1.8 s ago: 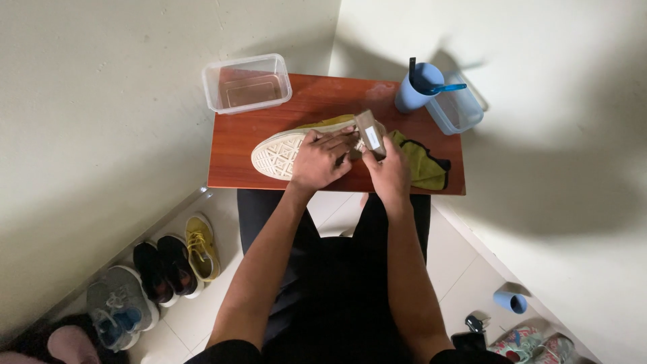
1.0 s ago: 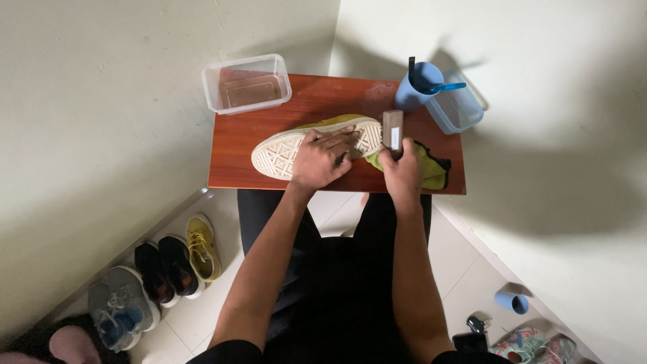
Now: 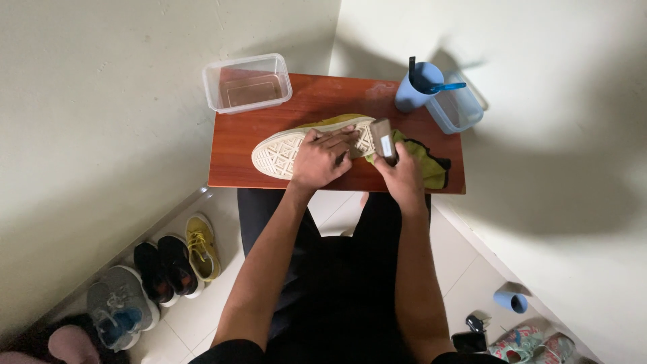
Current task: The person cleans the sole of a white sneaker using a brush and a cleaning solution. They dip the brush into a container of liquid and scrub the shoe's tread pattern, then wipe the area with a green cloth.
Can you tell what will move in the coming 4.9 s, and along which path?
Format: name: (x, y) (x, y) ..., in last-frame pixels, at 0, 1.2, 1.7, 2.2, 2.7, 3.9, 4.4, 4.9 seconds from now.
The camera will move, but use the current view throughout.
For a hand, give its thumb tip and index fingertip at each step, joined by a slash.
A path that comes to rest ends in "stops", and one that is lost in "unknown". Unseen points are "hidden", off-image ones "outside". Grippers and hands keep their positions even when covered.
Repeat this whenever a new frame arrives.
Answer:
wooden shoe brush: (384, 142) (388, 129) (395, 133) (392, 134) (387, 133) (381, 138) (390, 140) (391, 139)
right hand: (371, 155)/(387, 157) (376, 139)/(391, 135) (382, 144)/(394, 153) (379, 146)/(391, 156) (373, 146)/(387, 150) (368, 150)/(383, 153) (373, 151)/(388, 159) (373, 150)/(388, 157)

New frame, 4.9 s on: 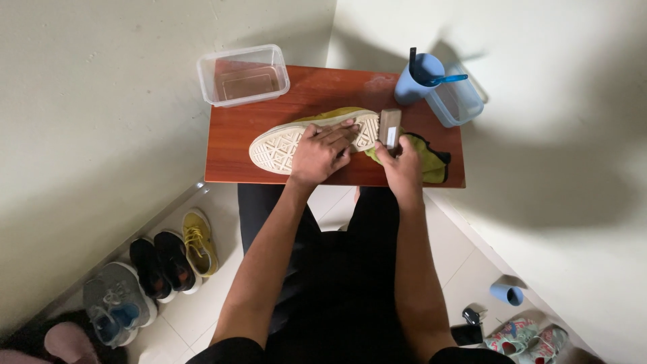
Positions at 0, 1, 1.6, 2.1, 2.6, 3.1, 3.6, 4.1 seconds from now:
wooden shoe brush: (390, 132) (393, 130) (396, 128) (389, 130) (385, 127) (386, 129) (380, 122) (383, 133)
right hand: (372, 144)/(388, 151) (376, 140)/(387, 149) (380, 139)/(394, 141) (375, 139)/(392, 136) (374, 138)/(392, 129) (374, 144)/(390, 131) (370, 136)/(385, 131) (370, 148)/(386, 149)

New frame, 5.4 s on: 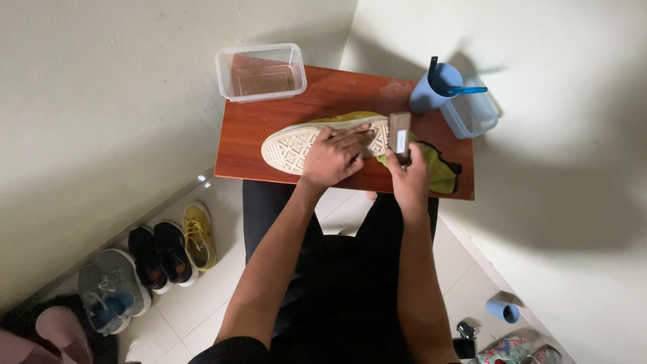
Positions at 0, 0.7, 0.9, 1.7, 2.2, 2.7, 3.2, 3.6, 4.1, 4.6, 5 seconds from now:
wooden shoe brush: (399, 136) (402, 131) (399, 132) (406, 141) (404, 140) (397, 133) (397, 133) (403, 137) (407, 141) (407, 138) (385, 135)
left hand: (367, 150)/(362, 151) (367, 151)/(361, 152) (368, 150)/(363, 150) (367, 150)/(365, 148) (367, 150)/(367, 146) (367, 151)/(364, 149) (365, 153)/(370, 142) (366, 155)/(371, 144) (366, 154)/(370, 144) (361, 164)/(372, 144) (359, 157)/(369, 144)
right hand: (386, 150)/(399, 147) (394, 143)/(407, 135) (390, 143)/(404, 136) (389, 154)/(403, 161) (390, 153)/(403, 158) (385, 147)/(398, 144) (385, 146)/(399, 143) (389, 149)/(401, 154) (392, 155)/(407, 160) (393, 150)/(408, 149) (377, 149)/(391, 141)

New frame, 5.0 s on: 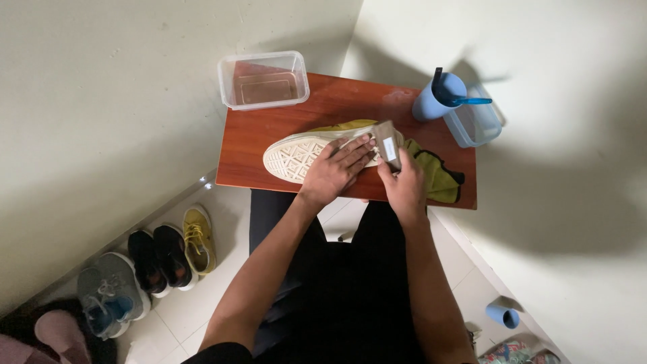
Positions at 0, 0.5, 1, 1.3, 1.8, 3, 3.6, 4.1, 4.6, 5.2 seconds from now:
wooden shoe brush: (387, 146) (406, 142) (405, 142) (394, 142) (414, 139) (404, 154) (399, 145) (401, 140) (393, 145) (387, 155)
right hand: (379, 160)/(394, 152) (395, 154)/(413, 145) (392, 152)/(410, 146) (383, 152)/(404, 150) (402, 147)/(424, 139) (393, 166)/(409, 156) (389, 157)/(409, 143) (391, 154)/(410, 141) (382, 159)/(400, 145) (379, 171)/(394, 157)

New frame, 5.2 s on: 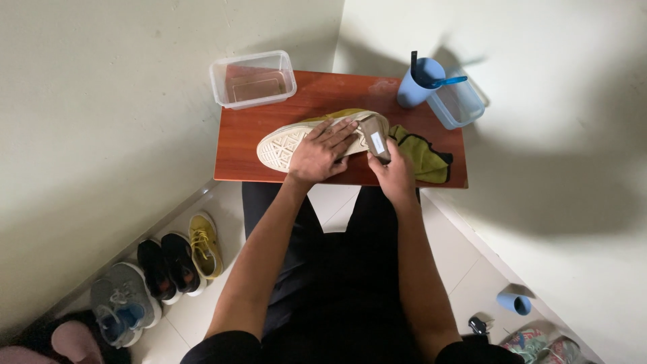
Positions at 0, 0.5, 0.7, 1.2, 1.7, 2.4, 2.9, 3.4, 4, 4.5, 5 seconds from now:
yellow sneaker with white sole: (320, 141) (320, 138) (321, 139) (320, 138) (320, 139) (321, 140) (320, 135) (313, 117) stops
wooden shoe brush: (375, 139) (394, 132) (375, 136) (387, 122) (376, 129) (390, 132) (374, 139) (399, 130) (411, 128) (414, 120) (433, 117)
left hand: (350, 157)/(357, 136) (350, 153)/(355, 134) (350, 153)/(355, 133) (351, 153)/(354, 134) (352, 153)/(357, 136) (353, 155)/(361, 139) (349, 146)/(353, 121) (344, 119)/(340, 98) (328, 129)/(331, 109) (327, 132)/(330, 114) (328, 133)/(329, 117)
right hand: (368, 154)/(382, 141) (380, 145)/(395, 142) (368, 153)/(384, 145) (378, 136)/(399, 123) (368, 142)/(389, 127) (379, 143)/(400, 130) (368, 150)/(387, 136) (393, 142)/(397, 133) (409, 139)/(399, 146) (416, 132)/(397, 136) (435, 130)/(415, 134)

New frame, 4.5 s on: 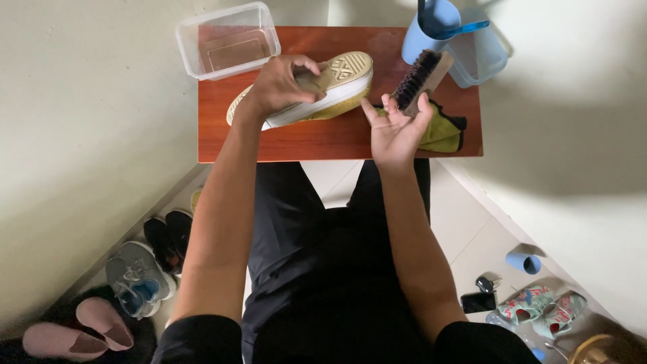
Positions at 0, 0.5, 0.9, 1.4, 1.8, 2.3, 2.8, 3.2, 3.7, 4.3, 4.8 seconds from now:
yellow sneaker with white sole: (302, 91) (304, 91) (304, 91) (304, 86) (304, 85) (305, 87) (305, 89) (305, 91) (305, 110) stops
wooden shoe brush: (423, 82) (446, 78) (432, 78) (439, 81) (433, 82) (415, 85) (426, 86) (420, 86) (423, 83) (368, 92) (373, 91)
green cloth with black trim: (435, 129) (435, 129) (435, 129) (435, 129) (435, 129) (438, 126) (448, 127) (441, 123) stops
left hand: (320, 103)/(322, 80) (320, 104)/(321, 84) (321, 105)/(320, 85) (324, 92)/(321, 78) (323, 88)/(320, 75) (326, 96)/(316, 82) (321, 101)/(317, 87) (325, 100)/(318, 84) (338, 127)/(334, 108) (339, 126)/(342, 103) (341, 128)/(340, 105)
right hand: (426, 98)/(402, 102) (448, 94)/(424, 100) (435, 93)/(412, 96) (439, 97)/(420, 94) (432, 98)/(420, 93) (417, 100)/(404, 98) (424, 102)/(421, 91) (419, 101)/(414, 92) (422, 97)/(425, 88) (363, 109)/(382, 91) (365, 109)/(384, 91)

